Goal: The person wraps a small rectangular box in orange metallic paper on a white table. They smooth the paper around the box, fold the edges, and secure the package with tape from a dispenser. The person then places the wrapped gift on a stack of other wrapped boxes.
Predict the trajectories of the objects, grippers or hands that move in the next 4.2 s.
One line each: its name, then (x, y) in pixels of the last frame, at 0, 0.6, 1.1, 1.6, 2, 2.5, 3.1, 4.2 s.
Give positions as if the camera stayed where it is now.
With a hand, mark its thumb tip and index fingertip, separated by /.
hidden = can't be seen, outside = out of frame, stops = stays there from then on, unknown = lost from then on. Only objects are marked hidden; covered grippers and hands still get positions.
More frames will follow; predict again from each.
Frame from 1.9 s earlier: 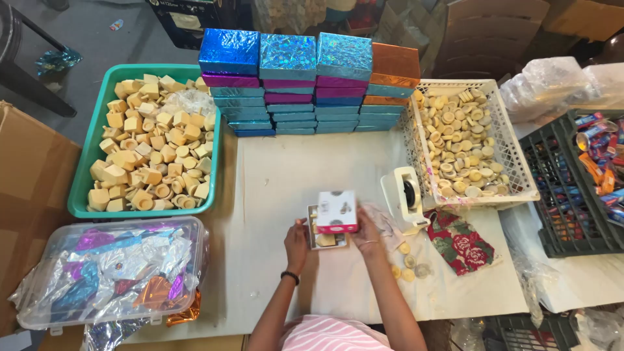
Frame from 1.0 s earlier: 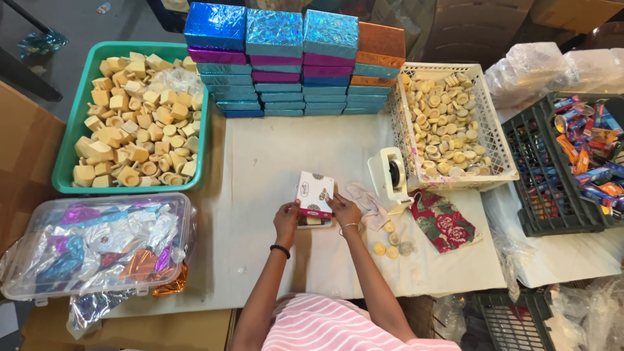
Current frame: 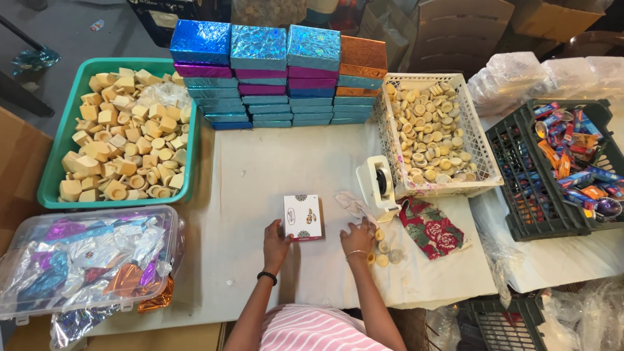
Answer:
white patterned box lid with red sides: (303, 216) (301, 217) (304, 214) (306, 216) (307, 218) (304, 220) (302, 218) (280, 222)
pale pink cloth: (355, 210) (322, 219) (316, 213) (313, 202) (315, 198) (308, 202) (324, 207) (313, 206)
left hand: (291, 234)/(279, 221) (292, 241)/(283, 201) (291, 237)/(291, 195) (296, 240)/(286, 191) (291, 219)/(292, 196) (294, 243)/(295, 223) (295, 244)/(295, 226) (300, 247)/(302, 228)
right hand: (341, 232)/(348, 222) (313, 221)/(311, 217) (296, 241)/(293, 223) (292, 218)/(291, 197) (298, 201)/(289, 194) (284, 204)/(279, 200) (316, 212)/(320, 200) (300, 210)/(302, 197)

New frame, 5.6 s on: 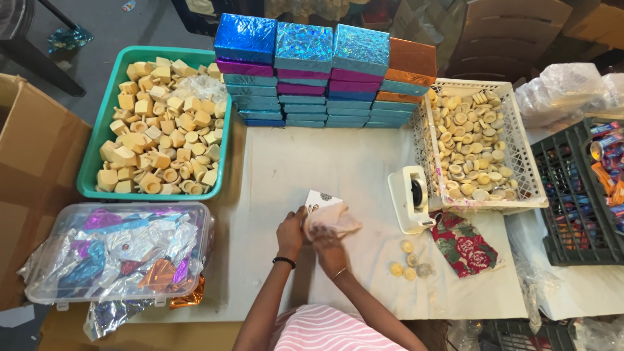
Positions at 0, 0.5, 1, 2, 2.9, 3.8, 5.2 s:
white patterned box lid with red sides: (320, 210) (315, 214) (317, 215) hidden (324, 210) (322, 215) (300, 212)
pale pink cloth: (331, 220) (326, 207) (335, 204) (322, 205) (313, 185) (346, 206) (332, 222)
left hand: (301, 225)/(303, 207) (297, 222)/(293, 200) (301, 230)/(292, 210) (300, 229)/(294, 221) (296, 215)/(296, 214) (293, 216)/(298, 219) (316, 230)/(314, 229)
right hand: (320, 244)/(312, 229) (301, 232)/(299, 207) (312, 210)/(323, 189) (310, 231)/(299, 216) (309, 189)/(305, 184) (335, 212)/(347, 200) (323, 226)/(323, 222)

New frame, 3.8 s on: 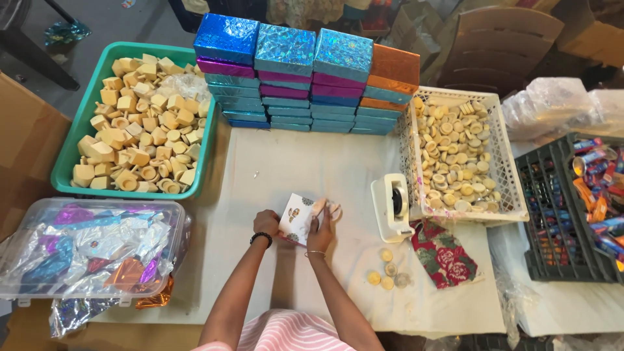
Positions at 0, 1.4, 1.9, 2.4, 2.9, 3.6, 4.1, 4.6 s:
white patterned box lid with red sides: (299, 218) (282, 213) (283, 212) (279, 218) stops
pale pink cloth: (327, 211) (310, 227) (305, 232) (304, 249) (293, 249) (291, 265) (305, 258) (325, 263)
left hand: (274, 219)/(280, 222) (298, 233)/(296, 233) (302, 228)/(298, 230) (284, 243)/(287, 238) (249, 264)/(259, 257) (240, 272)/(257, 263) unknown
right hand: (315, 216)/(327, 205) (303, 229)/(304, 226) (301, 240)/(303, 235) (305, 249)/(305, 243) (295, 251)/(295, 249) (288, 271)/(291, 267) (300, 267)/(300, 262) (326, 264)/(322, 255)

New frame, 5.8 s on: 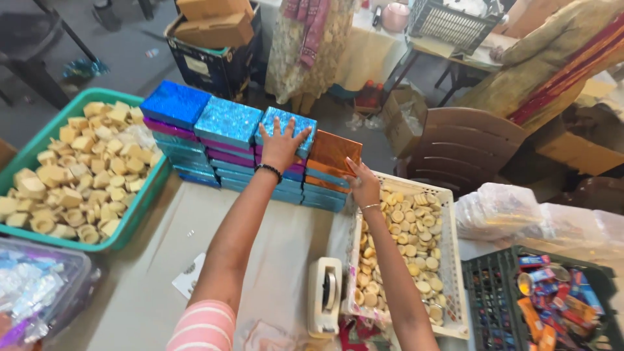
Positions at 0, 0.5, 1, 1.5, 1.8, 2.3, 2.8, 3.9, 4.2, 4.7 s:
clear plastic container: (29, 292) (29, 292) (29, 292) (29, 292) (29, 292) (29, 292) (29, 292) (4, 283) outside outside
left hand: (299, 159)/(311, 126) (290, 247)/(289, 224) outside outside outside outside outside outside outside outside
right hand: (342, 177)/(348, 157) (289, 267)/(293, 243) (264, 325)/(268, 302) (193, 326)/(192, 320) outside outside outside outside outside outside

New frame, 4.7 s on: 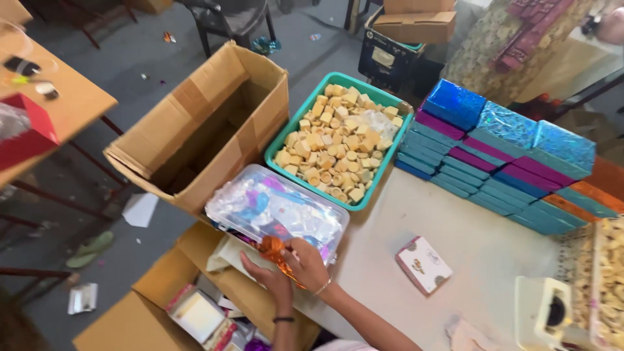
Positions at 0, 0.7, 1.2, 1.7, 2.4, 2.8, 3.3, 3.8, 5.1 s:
orange foil sheet with silver back: (277, 253) (283, 265) (291, 283) (293, 279) (290, 311) (363, 244) (394, 241) (412, 241) (424, 247)
clear plastic container: (278, 213) (272, 212) (278, 205) (280, 207) (271, 209) (280, 204) stops
left hand: (272, 252)/(243, 251) (296, 250)/(277, 251) (290, 266)/(264, 261) (280, 265)/(245, 250) (301, 263)/(276, 254) (302, 285)/(287, 271) (355, 260)/(328, 233) (393, 247)/(378, 215) (415, 228)/(414, 223)
right hand: (283, 253)/(285, 248) (280, 295)/(271, 291) (290, 329)/(281, 323) (313, 296)/(313, 292) (334, 333)/(342, 334) (442, 249)/(432, 238) (460, 275)/(447, 263) (474, 285)/(461, 272) (496, 302)/(490, 295)

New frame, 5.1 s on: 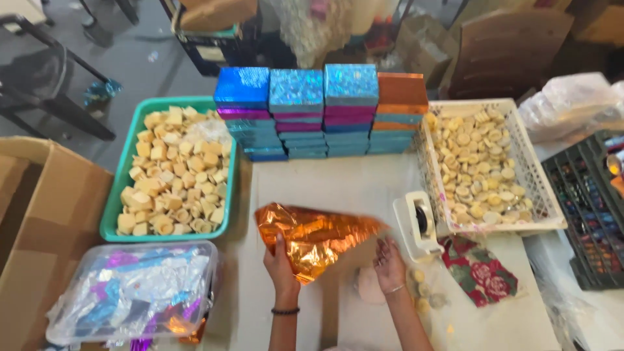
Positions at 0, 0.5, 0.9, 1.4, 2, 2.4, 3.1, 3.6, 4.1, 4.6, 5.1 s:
white patterned box lid with red sides: (325, 248) (325, 248) (325, 248) (325, 248) (325, 248) (325, 248) (325, 248) (325, 248) (348, 247) (343, 243) (346, 248)
pale pink cloth: (369, 285) (369, 285) (369, 285) (369, 285) (369, 285) (369, 285) (369, 285) (402, 288) (391, 282) stops
orange foil sheet with silver back: (312, 237) (285, 190) (294, 208) (291, 206) (290, 211) (288, 210) (292, 211) (294, 215) (295, 209) (293, 208) (305, 205)
left hand: (280, 236)/(282, 229) (335, 226)/(340, 202) (337, 234)/(327, 215) (328, 236)/(320, 218) (332, 246)/(325, 227) (330, 245)/(324, 227) (328, 247)/(324, 229) (332, 246)/(326, 231) (332, 247)/(327, 229) (328, 242)/(319, 226) (338, 245)/(327, 226)
right hand: (393, 243)/(388, 239) (379, 253)/(372, 246) (368, 265)/(365, 261) (364, 268)/(362, 263) (361, 270)/(359, 265) (362, 268)/(362, 264) (362, 271)/(361, 266) (360, 267)/(362, 260) (334, 252)/(340, 239) (333, 249)/(335, 237) (338, 248)/(341, 244)

